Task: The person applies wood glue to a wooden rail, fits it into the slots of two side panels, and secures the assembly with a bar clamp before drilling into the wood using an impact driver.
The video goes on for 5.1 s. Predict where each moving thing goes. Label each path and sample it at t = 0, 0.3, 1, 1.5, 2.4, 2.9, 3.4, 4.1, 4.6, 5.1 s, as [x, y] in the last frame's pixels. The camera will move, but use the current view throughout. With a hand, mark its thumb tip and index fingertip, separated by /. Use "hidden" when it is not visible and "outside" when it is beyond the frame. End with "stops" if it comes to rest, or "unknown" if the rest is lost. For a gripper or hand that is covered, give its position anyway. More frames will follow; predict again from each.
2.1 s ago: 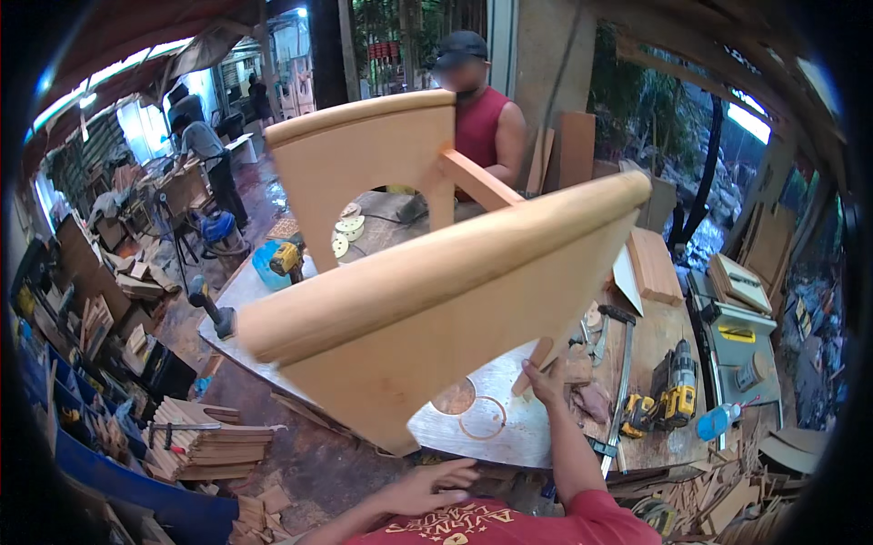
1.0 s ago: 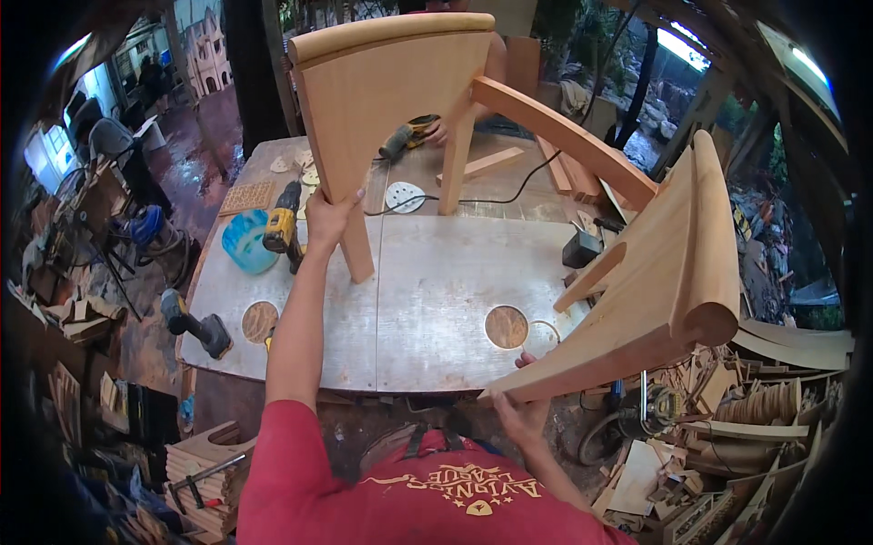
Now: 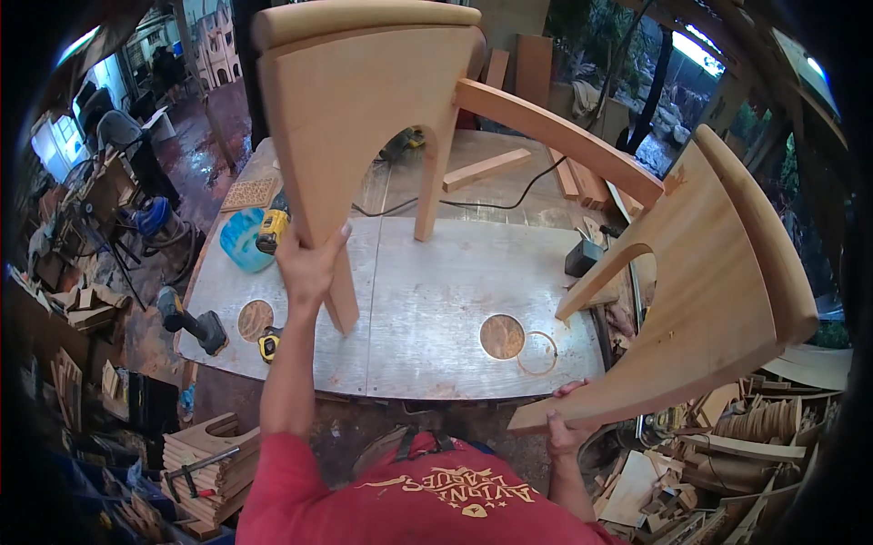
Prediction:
wooden chair frame with two side panels: [562, 136] [508, 130] [478, 112] [465, 110] [459, 110] [456, 113] [461, 109] [484, 122] stops
left hand: [345, 223]/[328, 212] [319, 306]/[297, 297] [356, 338]/[346, 330] [356, 358]/[350, 351] [350, 360]/[343, 350] [350, 361]/[343, 349] [347, 359]/[339, 352] [377, 419]/[352, 404] [407, 505]/[382, 497] [396, 482]/[392, 481]
right hand: [551, 409]/[588, 378] [563, 396]/[590, 365] [566, 338]/[581, 314] [542, 349]/[557, 330] [538, 352]/[550, 336] [538, 349]/[548, 335] [530, 396]/[544, 381] unknown

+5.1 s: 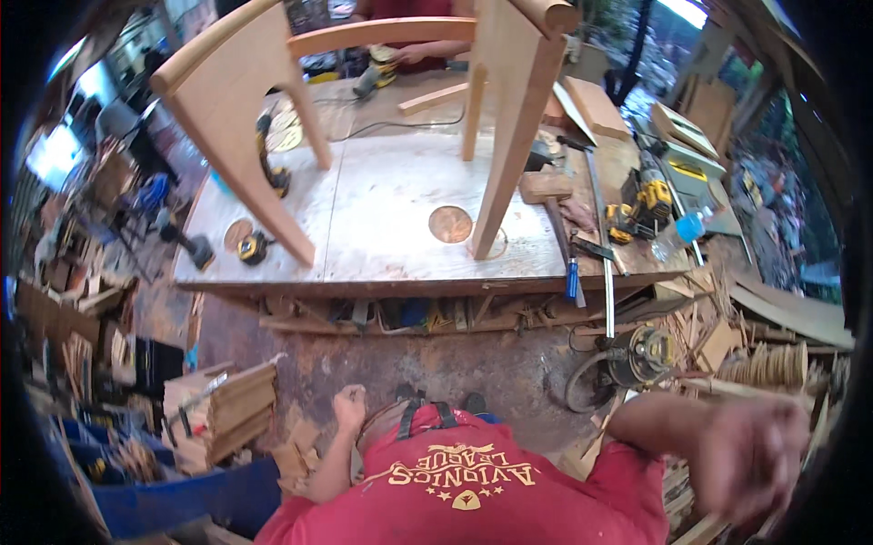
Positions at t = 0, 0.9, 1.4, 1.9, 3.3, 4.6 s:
wooden rail: hidden [534, 85] [534, 85] [534, 85] [546, 57] [382, 338]
left hand: [363, 386]/[360, 387] [423, 313]/[413, 307] [414, 320]/[406, 314] [390, 332]/[380, 331] [376, 323]/[367, 319] [380, 382]/[360, 363]

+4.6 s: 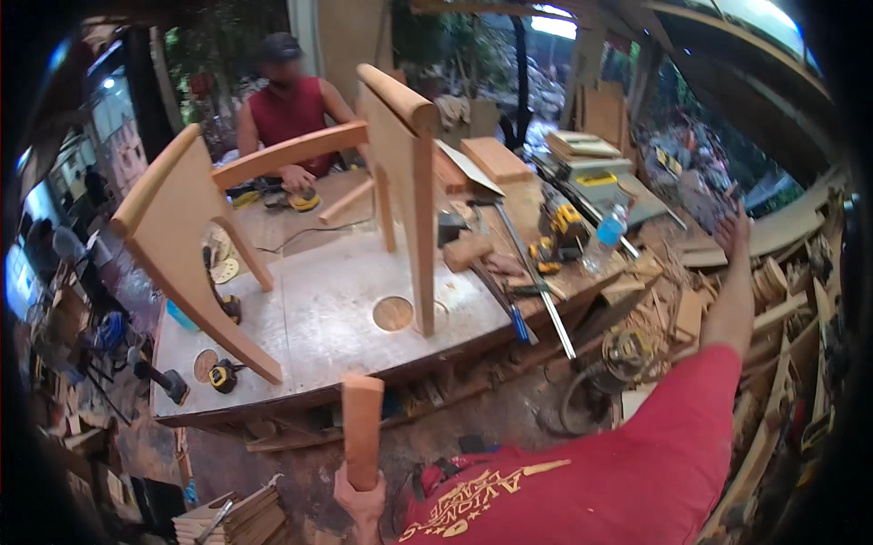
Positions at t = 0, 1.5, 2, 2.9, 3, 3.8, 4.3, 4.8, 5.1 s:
wooden rail: [362, 431] [381, 476] [321, 389] [324, 284] [322, 291] [318, 343] [322, 481] [276, 519] [271, 469]
left hand: [374, 469]/[350, 458] [382, 503]/[356, 491] [307, 400]/[298, 368] [420, 269]/[408, 244] [408, 298]/[401, 284] [335, 341]/[314, 329] [335, 461]/[314, 470] [286, 500]/[268, 503] [293, 462]/[273, 459]
right hand: [738, 197]/[726, 212] [267, 516]/[232, 490] [412, 380]/[389, 340] [434, 357]/[436, 313] [430, 363]/[437, 321] [428, 387]/[427, 366] [437, 385]/[430, 378] [354, 449]/[356, 441] [395, 434]/[398, 428]

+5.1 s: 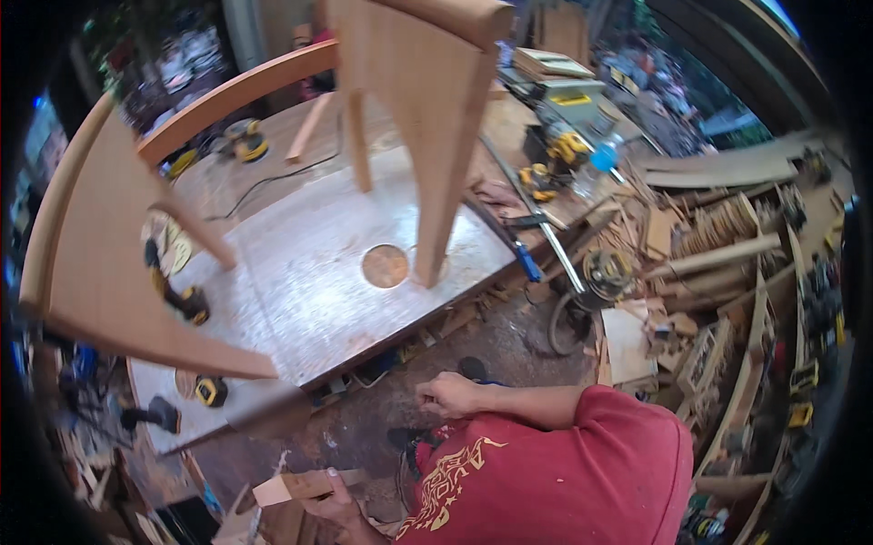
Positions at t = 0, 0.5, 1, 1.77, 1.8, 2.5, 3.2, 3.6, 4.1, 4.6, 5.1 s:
wooden rail: [308, 485] [448, 378] [501, 345] [580, 364] [581, 362] [584, 335] [558, 395] [558, 343] [583, 330] [589, 319] [590, 310]
wood glue bottle with red cap: hidden [616, 156] [616, 156] [613, 158] [612, 157] [708, 159] [719, 214] [718, 223] [734, 253] [739, 247] [751, 242]
left hand: [328, 469]/[305, 471] [482, 371]/[462, 366] [530, 338]/[513, 331] [590, 344]/[572, 356] [591, 345]/[574, 356] [598, 325]/[580, 328] [571, 391]/[554, 398] [571, 356]/[557, 359] [591, 343]/[579, 345] [596, 331]/[586, 332] [601, 319]/[589, 323]
right hand: [424, 407]/[423, 398] [547, 351]/[546, 348] [613, 249]/[612, 243] [589, 187]/[586, 166] [588, 187]/[585, 166] [690, 183]/[692, 169] [685, 200]/[677, 174] [720, 196]/[683, 149] [713, 236]/[680, 178] [701, 234]/[677, 175] [695, 247]/[676, 183]

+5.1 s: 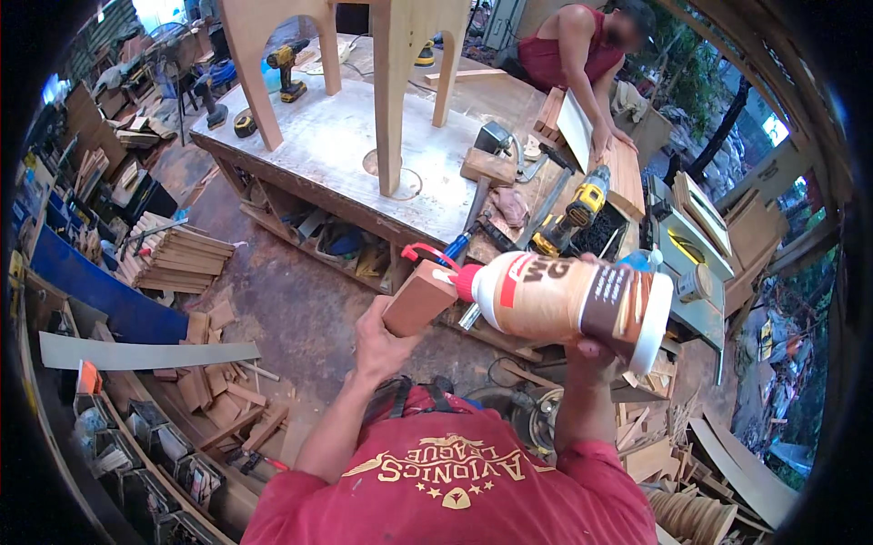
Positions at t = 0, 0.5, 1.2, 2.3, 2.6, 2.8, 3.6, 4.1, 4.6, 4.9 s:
wooden rail: [419, 300] [426, 296] [317, 266] [351, 279] [356, 272] [366, 270] [263, 297] [223, 271] [295, 246] [289, 234]
wood glue bottle with red cap: [566, 302] [570, 309] [634, 301] [535, 336] [527, 344] [574, 340] [631, 308] [630, 293] [643, 286] [643, 286]
left hand: [419, 322]/[404, 305] [420, 319]/[405, 301] [306, 236]/[310, 233] [326, 261]/[344, 257] [326, 254]/[343, 250] [333, 251]/[348, 250] [247, 274]/[261, 265] [229, 278]/[223, 249] [268, 279]/[267, 246] [283, 234]/[296, 222]
right hand: [559, 346]/[618, 252] [531, 360]/[601, 262] [682, 340]/[665, 271] [509, 398]/[574, 314] [491, 398]/[562, 318] [525, 400]/[581, 334] [630, 312]/[629, 296] [620, 300]/[615, 288] [608, 345]/[592, 346] [422, 328]/[425, 297]

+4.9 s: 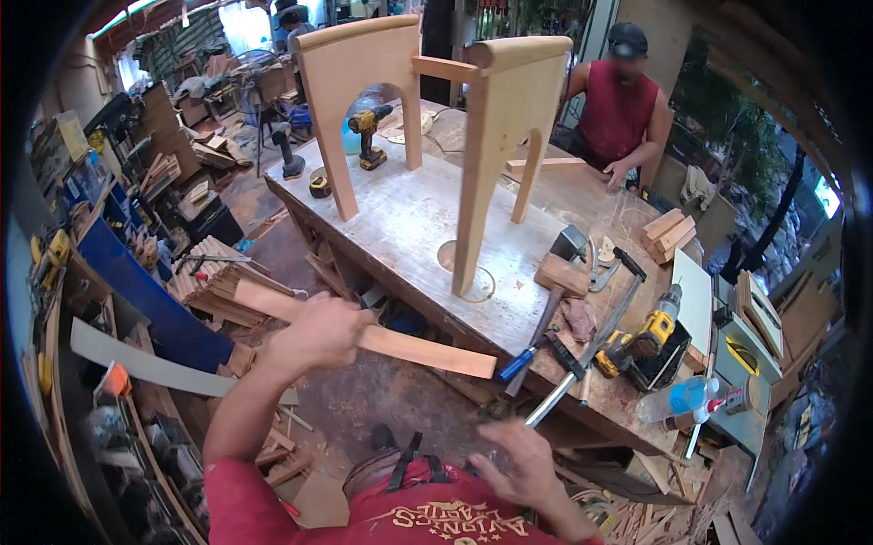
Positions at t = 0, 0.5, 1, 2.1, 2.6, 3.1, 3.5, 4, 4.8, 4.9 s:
wooden chair frame with two side panels: [443, 71] [443, 71] [443, 71] [443, 71] [443, 71] [460, 52] [471, 57] [470, 60] [466, 66] [466, 66]
wooden rail: [357, 334] [366, 191] [378, 138] [403, 123] [416, 136] [425, 137] [430, 132] [428, 129] [421, 126] [424, 141]
left hand: [351, 333]/[366, 321] [367, 216]/[389, 205] [322, 129]/[298, 111] [424, 184]/[458, 152] [443, 169]/[463, 159] [458, 172]/[470, 156] [464, 158]/[483, 147] [468, 156]/[485, 142] [462, 153]/[477, 141] [464, 169]/[475, 161]
right hand: [476, 455]/[485, 430] [404, 271]/[415, 229] [405, 184]/[411, 157] [406, 137]/[407, 111] [416, 65]/[468, 44] [419, 19]/[495, 33] [432, 22]/[507, 38] [427, 23]/[500, 33] [447, 109]/[479, 99] [424, 148]/[452, 143]

